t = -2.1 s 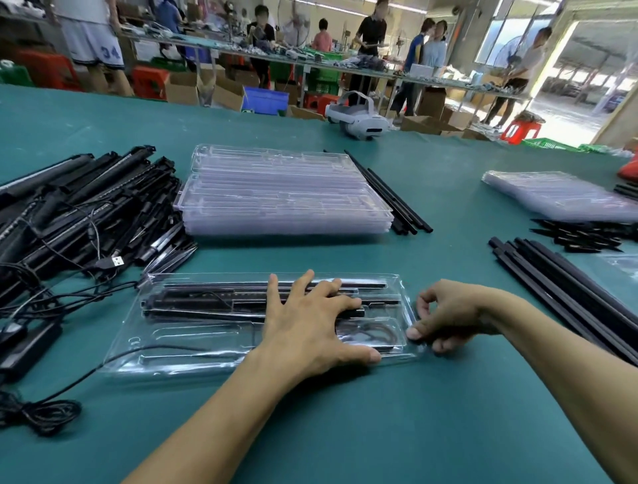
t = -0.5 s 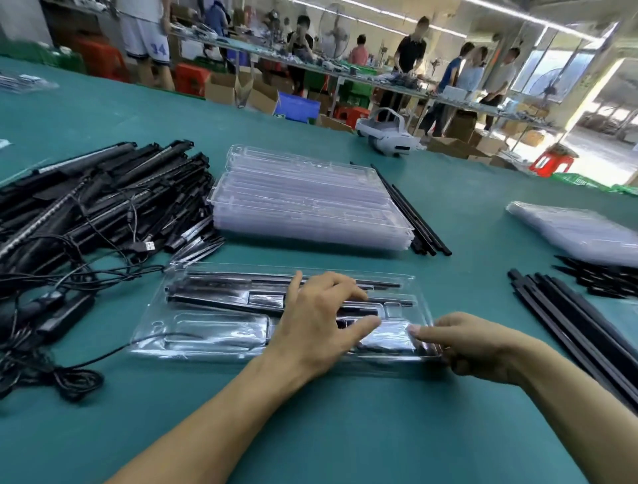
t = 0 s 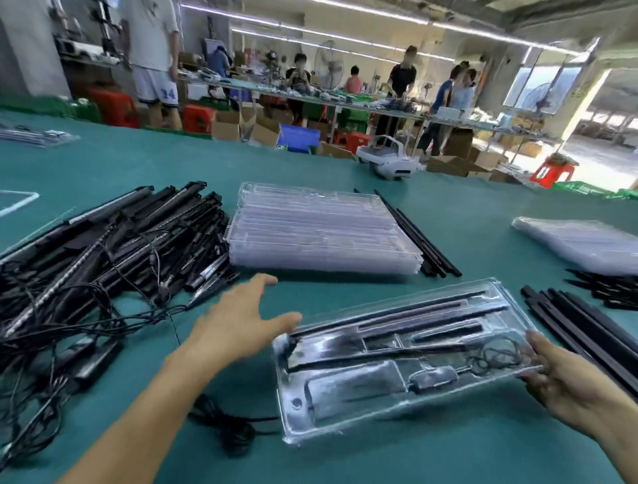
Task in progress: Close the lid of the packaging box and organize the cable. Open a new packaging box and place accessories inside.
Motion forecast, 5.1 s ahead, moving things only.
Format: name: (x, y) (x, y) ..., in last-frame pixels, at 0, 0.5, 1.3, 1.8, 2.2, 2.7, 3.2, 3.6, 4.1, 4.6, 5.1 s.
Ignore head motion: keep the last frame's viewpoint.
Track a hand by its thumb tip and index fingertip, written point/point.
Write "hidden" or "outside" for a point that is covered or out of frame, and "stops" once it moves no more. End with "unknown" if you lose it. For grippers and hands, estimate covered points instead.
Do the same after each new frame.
clear blister box filled with black parts: (404, 354) (412, 364) (512, 382) (514, 367) (475, 326) stops
bundled black USB cable: (234, 431) (285, 420) (385, 449) (406, 455) hidden hidden hidden hidden hidden hidden hidden
open clear plastic blister box: (321, 222) (321, 222) (321, 222) (321, 222) (321, 222) (321, 222) (323, 222) (322, 223) (324, 221) (308, 168) (327, 235)
empty clear plastic blister box: hidden hidden hidden hidden hidden hidden hidden hidden hidden (312, 221) (328, 229)
left hand: (301, 316)/(278, 281) (331, 348)/(320, 349) (268, 345)/(267, 347) (269, 342)/(266, 348) (260, 309)/(258, 315) (237, 283)/(238, 271) (219, 270)/(238, 253) (225, 252)/(236, 249) (230, 250)/(224, 253) (229, 251)/(231, 251) (244, 245)/(250, 233)
right hand: (526, 329)/(519, 345) (415, 384)/(430, 357) (537, 361)/(570, 353) (471, 372)/(464, 333) (321, 278)/(315, 266) (234, 247)/(241, 249) (225, 242)/(240, 244) (234, 243)/(236, 248) (237, 239)/(233, 232) (315, 110)/(302, 105) (216, 242)/(234, 235)

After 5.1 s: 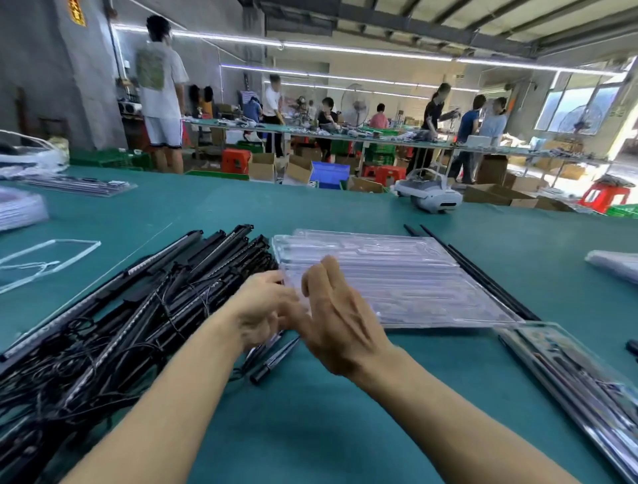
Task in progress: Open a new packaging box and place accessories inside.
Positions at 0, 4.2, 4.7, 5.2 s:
open clear plastic blister box: (394, 284) hidden (416, 473) (405, 475)
empty clear plastic blister box: (394, 277) hidden (349, 273) (349, 273)

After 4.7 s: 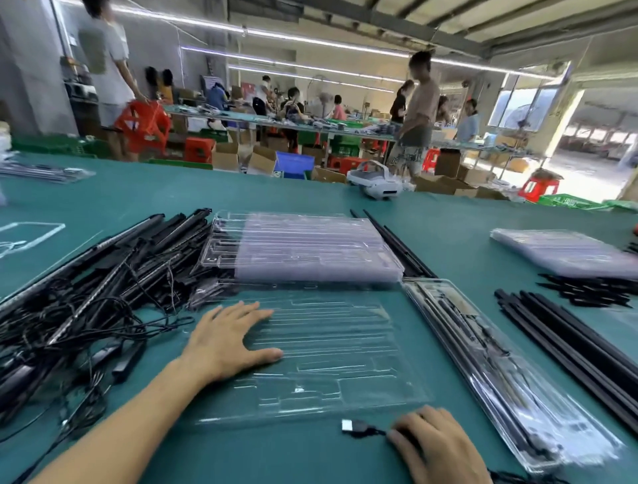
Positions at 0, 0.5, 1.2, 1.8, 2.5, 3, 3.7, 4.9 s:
bundled black USB cable: (384, 433) (468, 369) hidden hidden (452, 346) stops
open clear plastic blister box: (309, 354) (301, 354) (317, 331) (301, 348) stops
long black rod: hidden hidden (391, 242) (391, 246) (251, 243) (280, 343) (295, 353) (300, 336)
short black pointed stake: hidden hidden hidden hidden hidden hidden (207, 292) (297, 316)
left hand: (282, 352)/(273, 307) (274, 354)/(268, 309) (281, 351)/(289, 317) (232, 291)/(228, 289) (243, 299)/(233, 287) (241, 303)/(231, 298) (220, 294)/(220, 293) (292, 341)/(292, 327)
right hand: (389, 456)/(398, 445) (485, 377)/(490, 388) (420, 270)/(410, 258) (423, 274)/(417, 268) (283, 274)/(262, 264) (235, 375)/(211, 349) (290, 366)/(280, 363) (290, 321)/(288, 322)

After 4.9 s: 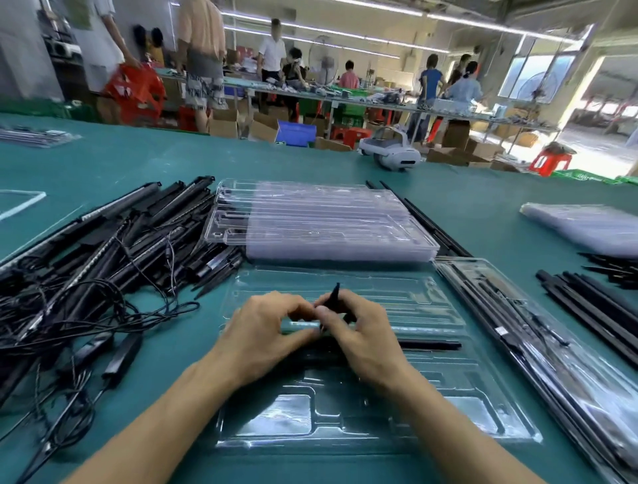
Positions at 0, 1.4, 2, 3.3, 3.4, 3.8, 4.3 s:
short black pointed stake: (331, 304) (393, 380) (391, 379) (403, 380) stops
black folding LED lamp with cable: (70, 279) (70, 279) (90, 269) (363, 268) (349, 255) (463, 186) (528, 196)
tangled black cable with inline controller: (95, 364) (95, 364) (95, 364) (95, 364) (95, 364) (213, 371) (195, 312)
left hand: (321, 333)/(320, 316) (231, 263)/(228, 267) (146, 271)/(122, 243) (352, 277)/(356, 245) (338, 267)/(337, 231) (272, 312)/(257, 265) (189, 277)/(181, 271)
right hand: (318, 309)/(316, 310) (385, 388)/(394, 370) (381, 395)/(391, 371) unknown

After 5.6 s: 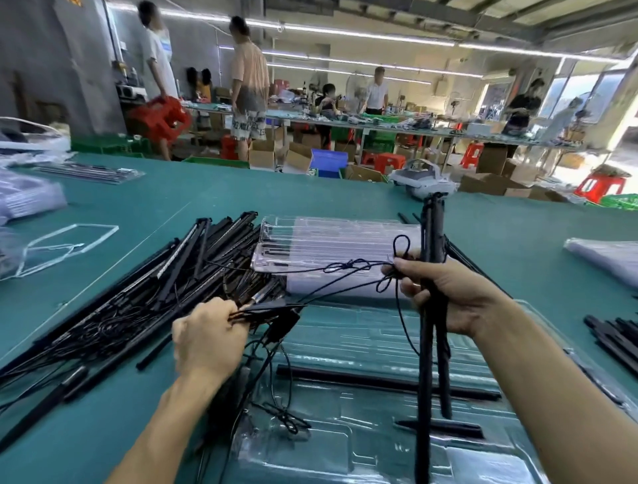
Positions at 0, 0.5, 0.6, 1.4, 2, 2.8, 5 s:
black folding LED lamp with cable: (432, 324) (409, 326) (401, 321) (428, 327) (416, 319) (447, 306) hidden
tangled black cable with inline controller: (254, 344) (239, 342) (244, 337) (257, 332) (293, 352) (297, 342) hidden
left hand: (235, 318)/(230, 334) (367, 307)/(347, 278) (368, 294)/(350, 286) (325, 287)/(325, 298) (337, 330)/(304, 339) (329, 343)/(299, 334) unknown
right hand: (392, 268)/(393, 261) (373, 289)/(368, 270) (367, 289)/(363, 270) (399, 282)/(376, 269) (400, 255)/(402, 269) (451, 240)/(457, 255) unknown

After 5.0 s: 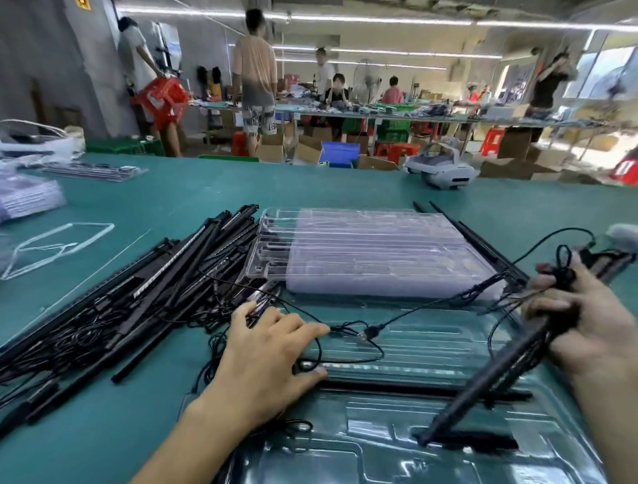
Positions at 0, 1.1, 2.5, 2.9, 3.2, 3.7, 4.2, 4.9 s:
black folding LED lamp with cable: hidden (511, 385) (473, 372) (478, 353) (427, 309) (331, 294) (360, 314) (324, 328)
tangled black cable with inline controller: hidden (226, 371) (165, 351) stops

